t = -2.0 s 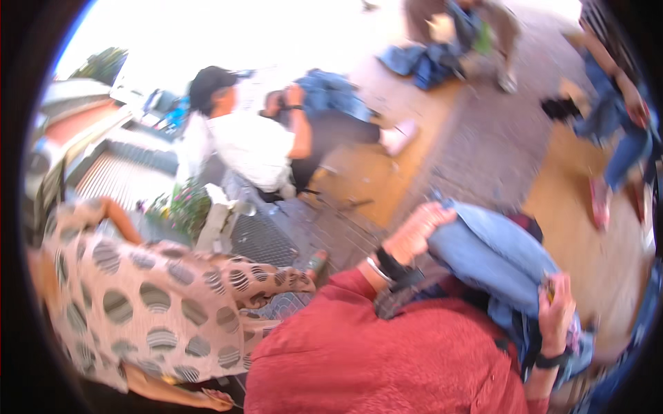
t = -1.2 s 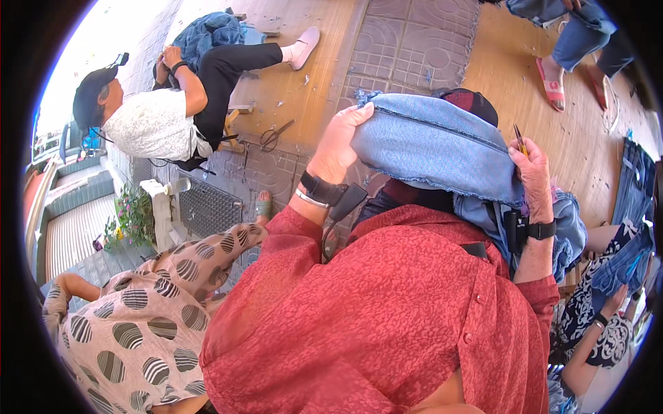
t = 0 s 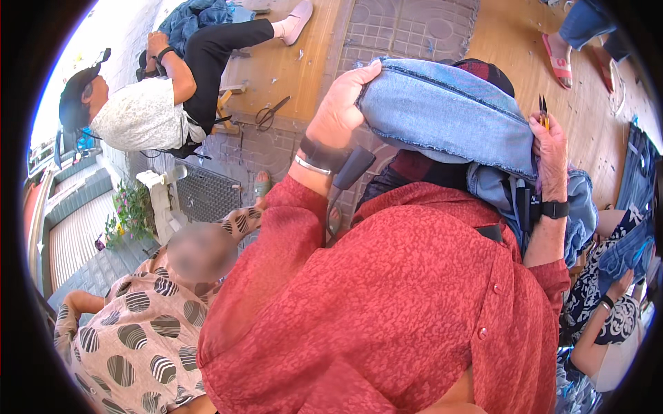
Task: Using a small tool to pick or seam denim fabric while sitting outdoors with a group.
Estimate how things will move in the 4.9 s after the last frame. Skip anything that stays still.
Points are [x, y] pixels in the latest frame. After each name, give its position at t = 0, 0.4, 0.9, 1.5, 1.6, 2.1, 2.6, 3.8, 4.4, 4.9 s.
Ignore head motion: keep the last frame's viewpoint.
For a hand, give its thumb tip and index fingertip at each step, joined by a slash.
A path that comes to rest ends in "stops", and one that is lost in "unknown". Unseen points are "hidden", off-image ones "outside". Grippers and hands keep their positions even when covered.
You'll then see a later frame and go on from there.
light blue jeans: [464, 126] [468, 125] [471, 121] [474, 125] [474, 126] [473, 127] [474, 128] [475, 113] [480, 121] [469, 99]
yellow thread snips: [544, 116] [560, 125] [525, 177] [536, 170] [536, 170] [536, 170] [534, 175] [513, 180] [503, 173] [488, 157]
left hand: [376, 62]/[389, 66] [375, 111]/[389, 102] [365, 107]/[372, 112] [375, 152]/[392, 126] [375, 157]/[392, 133] [376, 144]/[386, 133] [384, 152]/[392, 139] [352, 101]/[350, 77] [381, 116]/[385, 111] [399, 118]/[403, 134]
right hand: [532, 119]/[530, 116] [546, 123]/[544, 122] [521, 178]/[522, 167] [530, 166]/[535, 157] [530, 165]/[535, 156] [529, 166]/[534, 157] [528, 170]/[534, 163] [519, 171]/[522, 165] [506, 168]/[506, 165] [493, 158]/[491, 152]

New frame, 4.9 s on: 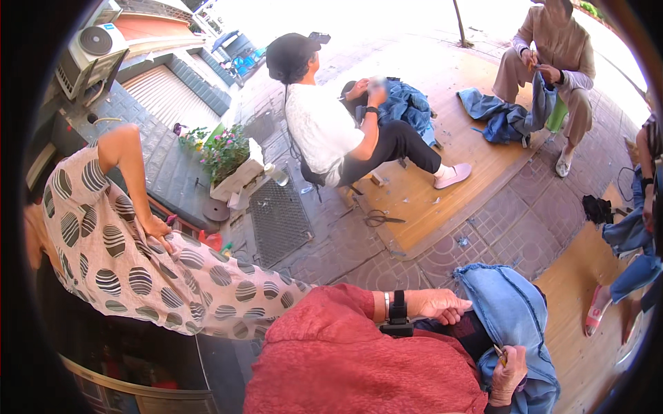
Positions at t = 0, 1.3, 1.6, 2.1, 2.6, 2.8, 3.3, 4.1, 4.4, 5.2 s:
light blue jeans: [511, 316] [514, 313] [519, 316] [521, 318] [501, 355] [501, 355] [501, 355] [503, 356] [504, 353] [501, 321]
yellow thread snips: [500, 354] [500, 356] [500, 356] [502, 355] [487, 343] [492, 343] [490, 340] [491, 341] [496, 344] [505, 355]
left hand: [470, 296]/[462, 308] [488, 302]/[483, 307] [492, 327]/[497, 324] [500, 334]/[504, 331] [487, 328]/[497, 328] [490, 329]/[497, 332] [476, 324]/[481, 322] [471, 294]/[462, 298] [465, 285]/[458, 292] [479, 237]/[488, 234]
right hand: [503, 357]/[505, 352] [505, 357]/[507, 352] [504, 357]/[506, 352] [507, 357]/[508, 351] [490, 350]/[496, 343] [494, 348]/[502, 344] [491, 347]/[499, 344] [492, 348]/[498, 344] [496, 350]/[503, 349] [508, 360]/[516, 360]

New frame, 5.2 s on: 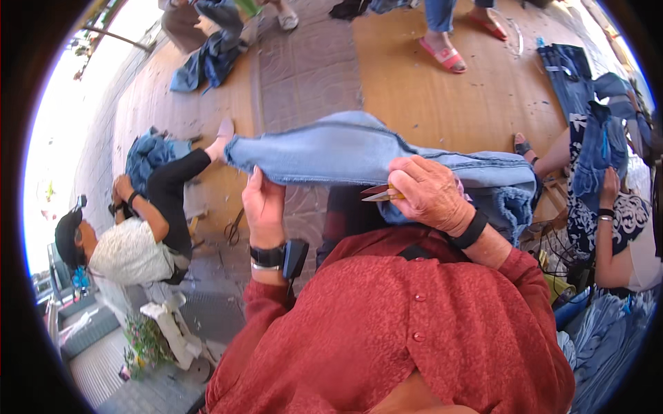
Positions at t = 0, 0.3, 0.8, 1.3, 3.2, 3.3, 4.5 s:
light blue jeans: [378, 157] [383, 170] [398, 177] [391, 171] [402, 192] [402, 192] [411, 201]
yellow thread snips: [385, 196] [412, 197] [511, 184] [499, 171] [499, 245] [500, 245] [510, 240]
left hand: [255, 167]/[259, 154] [262, 189]/[267, 179] [268, 189]/[275, 181] [268, 192]/[273, 187] [268, 184]/[272, 180] [268, 186]/[272, 183] [363, 169]/[363, 168]
right hand: [397, 192]/[399, 185] [420, 196]/[416, 184] [497, 175]/[502, 169] [492, 170]/[490, 162] [499, 243]/[503, 234] [498, 243]/[502, 234] [501, 235]/[508, 226]

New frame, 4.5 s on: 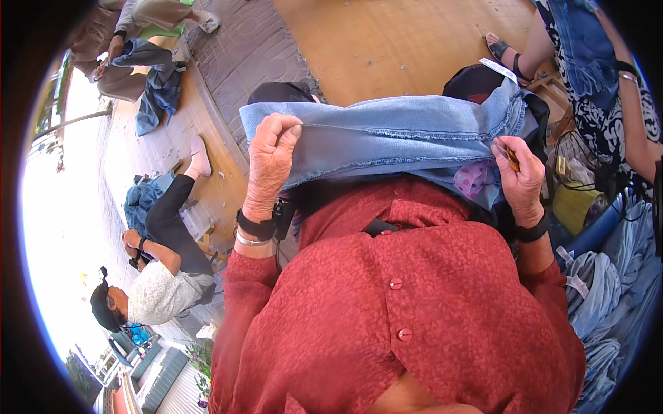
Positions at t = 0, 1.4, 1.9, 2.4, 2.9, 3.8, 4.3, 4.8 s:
light blue jeans: [399, 137] [382, 126] [388, 129] [377, 133] [384, 137] [449, 130] [446, 157] [441, 132]
yellow thread snips: [509, 156] [481, 128] [473, 125] [477, 123] [485, 136] [528, 100] [551, 199] [526, 153]
right hand: [496, 153]/[500, 140] [479, 126]/[483, 119] [474, 125]/[478, 119] [476, 125]/[480, 119] [486, 140]/[490, 129] [525, 101]/[532, 98] [546, 187]/[556, 181] [513, 146]/[518, 139]

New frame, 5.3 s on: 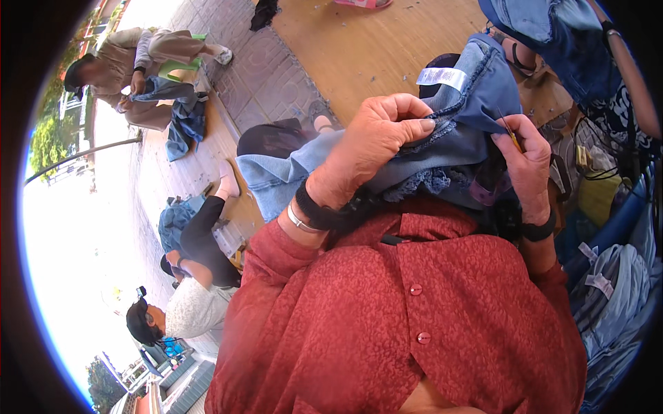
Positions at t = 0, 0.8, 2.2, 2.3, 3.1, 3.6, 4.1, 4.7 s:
light blue jeans: [440, 145] [442, 145] [429, 151] [424, 153] [421, 152] [416, 159] [412, 161] [421, 148]
yellow thread snips: [511, 136] [507, 129] [503, 126] [497, 133] [492, 145] [455, 133] [448, 135] [486, 124]
left hand: [433, 126]/[434, 121] [432, 130]/[438, 119] [422, 116]/[434, 117] [410, 111]/[426, 112] [418, 120]/[420, 119] [407, 118]/[413, 114] [405, 121]/[412, 104] [408, 145]/[406, 125]
right hand: [496, 132]/[500, 125] [509, 137]/[512, 123] [505, 134]/[506, 122] [502, 142]/[505, 129] [488, 147]/[495, 133] [446, 141]/[457, 124] [441, 140]/[452, 128] [481, 129]/[490, 120]

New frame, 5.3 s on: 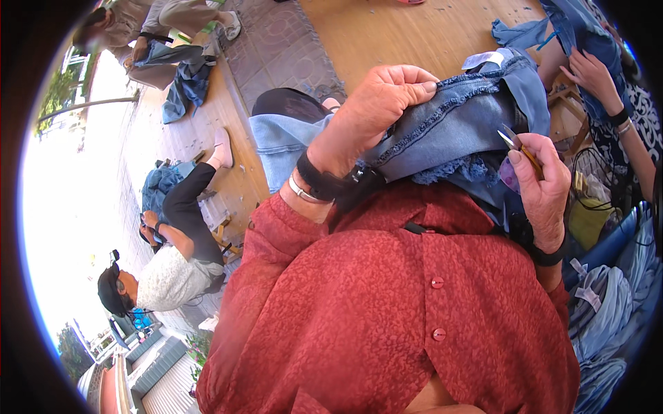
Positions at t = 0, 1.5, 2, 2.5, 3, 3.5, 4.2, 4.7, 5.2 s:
light blue jeans: [440, 129] [396, 103] [379, 140] [289, 156] [302, 135] [286, 148] [308, 136] [303, 138] [313, 143]
yellow thread snips: [520, 149] [497, 140] [537, 107] [327, 113] [346, 15] [297, 112] [309, 92] [318, 93] [312, 115]
left hand: [435, 86]/[443, 88] [455, 150]/[452, 142] [244, 158]/[258, 139] [214, 153]/[217, 140] [242, 131]/[248, 120] [218, 121]/[236, 108] [268, 132]/[268, 116] [253, 126]/[255, 115] [258, 128]/[259, 113]
right hand: [515, 150]/[522, 142] [492, 146]/[490, 136] [512, 120]/[510, 106] [317, 133]/[316, 117] [336, 32]/[345, 30] [285, 136]/[288, 125] [296, 111]/[299, 104] [303, 103]/[307, 95] [304, 125]/[308, 123]

